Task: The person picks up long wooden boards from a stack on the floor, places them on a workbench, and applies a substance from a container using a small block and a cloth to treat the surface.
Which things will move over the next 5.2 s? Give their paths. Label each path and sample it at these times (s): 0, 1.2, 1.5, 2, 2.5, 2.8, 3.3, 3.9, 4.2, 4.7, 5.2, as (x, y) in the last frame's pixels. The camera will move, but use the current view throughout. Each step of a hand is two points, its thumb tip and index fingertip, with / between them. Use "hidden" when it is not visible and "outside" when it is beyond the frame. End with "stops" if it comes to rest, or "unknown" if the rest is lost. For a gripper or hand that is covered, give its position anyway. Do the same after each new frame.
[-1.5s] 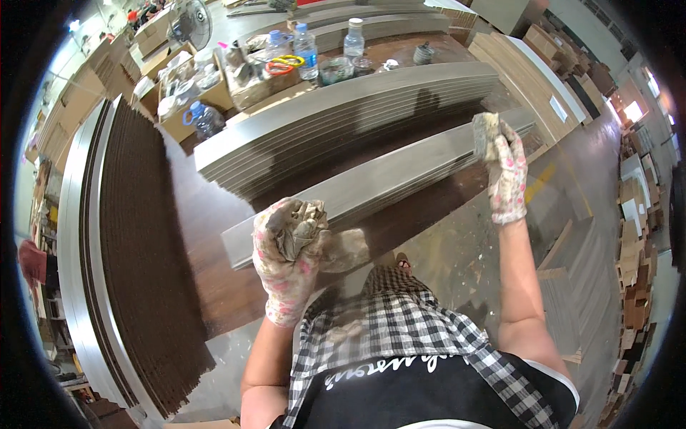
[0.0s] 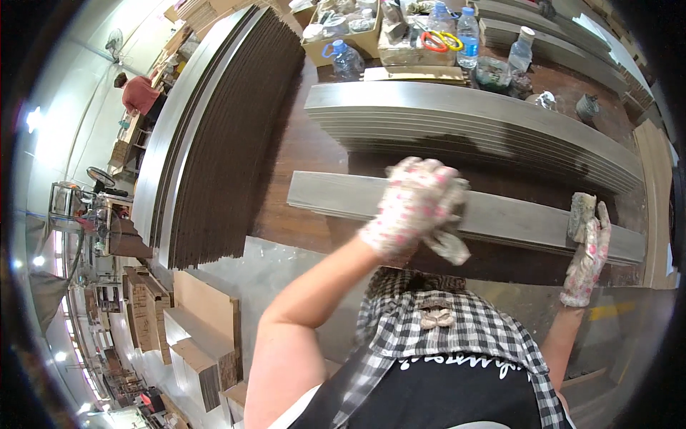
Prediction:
stained grey cloth rag: (448, 227) (506, 233) (535, 223) (556, 189) (540, 215) (577, 236) (586, 238) (563, 237) (607, 237) (617, 262) (603, 259)
small grey sanding sponge block: (581, 217) (575, 210) (593, 194) (570, 171) (560, 162) (606, 209) (611, 204) (550, 171) (622, 196) (633, 219) (624, 228)
left hand: (444, 198)/(447, 172) (512, 207)/(508, 185) (537, 228)/(536, 158) (460, 227)/(457, 173) (460, 225)/(457, 171) (458, 227)/(456, 176) (451, 228)/(453, 179) (485, 247)/(502, 182) (487, 243)/(503, 191) (474, 238)/(494, 187) (473, 236)/(493, 186)
right hand: (595, 222)/(599, 203) (583, 215)/(600, 198) (601, 202)/(617, 183) (563, 170)/(593, 156) (562, 173)/(596, 153) (598, 194)/(621, 203) (608, 190)/(630, 197) (551, 174)/(585, 148) (622, 187)/(640, 185) (628, 216)/(652, 210) (623, 225)/(646, 230)

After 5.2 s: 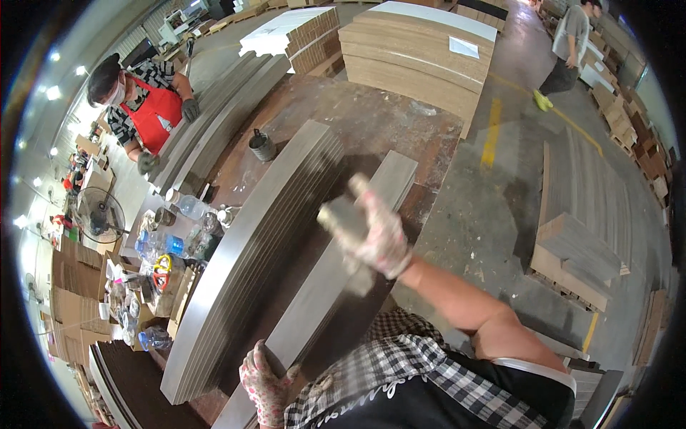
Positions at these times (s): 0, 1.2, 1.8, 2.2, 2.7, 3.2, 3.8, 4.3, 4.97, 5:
stained grey cloth rag: (359, 268) (412, 160) (305, 370) (384, 150) (431, 160) (408, 212) (402, 168) (298, 362) outside outside
small grey sanding sponge block: (343, 218) (396, 108) (250, 335) (369, 123) (426, 110) (390, 149) (393, 128) (249, 318) (218, 419) (216, 424)
long grey wooden board: (325, 284) (325, 284) (325, 284) (315, 303) (312, 287) (309, 303) (324, 287) (295, 337) stops
left hand: (295, 369)/(258, 342) (290, 366)/(259, 341) (293, 362)/(272, 339) (300, 360)/(270, 336) (283, 361)/(261, 351) (301, 352)/(263, 331) (305, 350)/(269, 331) (299, 366)/(272, 337) (283, 425)/(275, 421) (283, 424)/(275, 420)
right hand: (339, 218)/(365, 167) (404, 106)/(417, 80) (257, 336)/(241, 289) (360, 124)/(379, 99) (435, 108)/(447, 88) (402, 148)/(408, 114) (379, 136)/(403, 108) (270, 326)/(250, 282) (224, 421)/(211, 409) (221, 427)/(208, 414)

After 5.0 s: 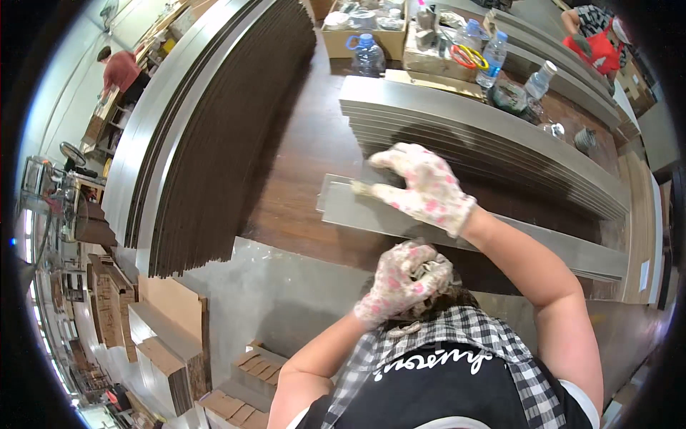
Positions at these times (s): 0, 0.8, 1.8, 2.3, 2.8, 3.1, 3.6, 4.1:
stained grey cloth rag: (432, 282) (432, 292) (515, 300) (561, 291) (561, 269) (559, 260) (559, 272) (546, 293)
small grey sanding sponge block: (373, 180) (470, 185) (565, 219) (578, 228) (615, 244) (628, 251) (621, 278) (612, 277)
left hand: (441, 274)/(434, 260) (451, 288)/(448, 277) (523, 299)/(537, 286) (560, 287)/(574, 272) (563, 269)/(566, 261) (560, 263)/(562, 255) (562, 268)/(565, 263) (548, 295)/(553, 288)
right hand: (378, 191)/(384, 164) (466, 203)/(468, 172) (562, 228)/(567, 212) (581, 238)/(582, 223) (619, 247)/(619, 235) (628, 254)/(629, 247) (617, 279)/(626, 277) (605, 277)/(620, 275)

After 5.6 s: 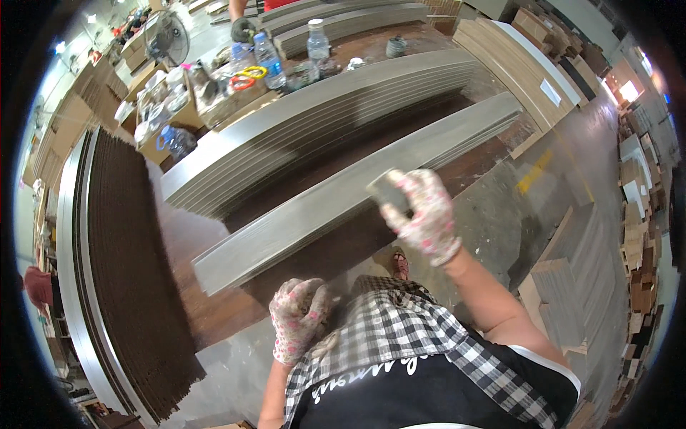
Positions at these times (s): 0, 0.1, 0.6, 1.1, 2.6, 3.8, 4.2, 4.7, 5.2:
stained grey cloth rag: (322, 306) (347, 285) (418, 176) (218, 319) (218, 233) (369, 181) (398, 154) (499, 101) (449, 103)
small grey sanding sponge block: (389, 192) (446, 164) (434, 116) (428, 121) (429, 129) (366, 142) (398, 123) (511, 84) (410, 128)
left hand: (321, 290)/(320, 284) (349, 271)/(348, 264) (411, 170)/(408, 146) (191, 304)/(182, 299) (218, 263)/(205, 242) (324, 192)/(315, 179) (343, 202)/(323, 171) (325, 207)/(315, 187) (314, 200)/(308, 185)
right hand: (387, 205)/(395, 174) (443, 170)/(453, 146) (444, 118)/(443, 93) (436, 120)/(436, 99) (434, 130)/(440, 103) (367, 141)/(380, 94) (400, 122)/(416, 82) (504, 77)/(522, 64) (401, 144)/(422, 91)

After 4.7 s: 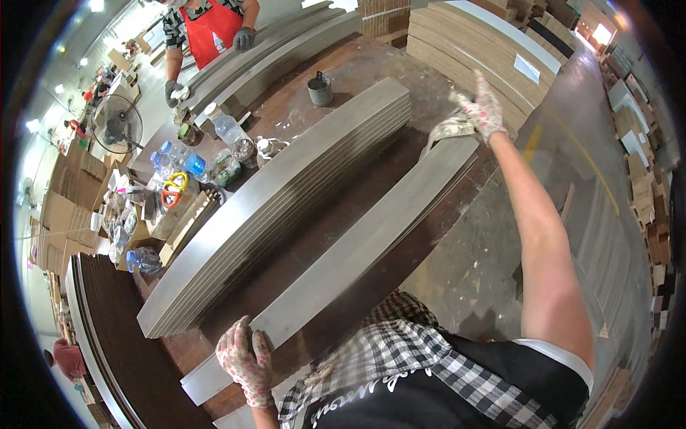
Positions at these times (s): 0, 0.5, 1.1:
stained grey cloth rag: (450, 129) (346, 213) (463, 137)
small grey sanding sponge block: (463, 102) (300, 268) (451, 116)
right hand: (451, 95)/(474, 68) (301, 278)/(298, 224) (439, 113)/(469, 84)

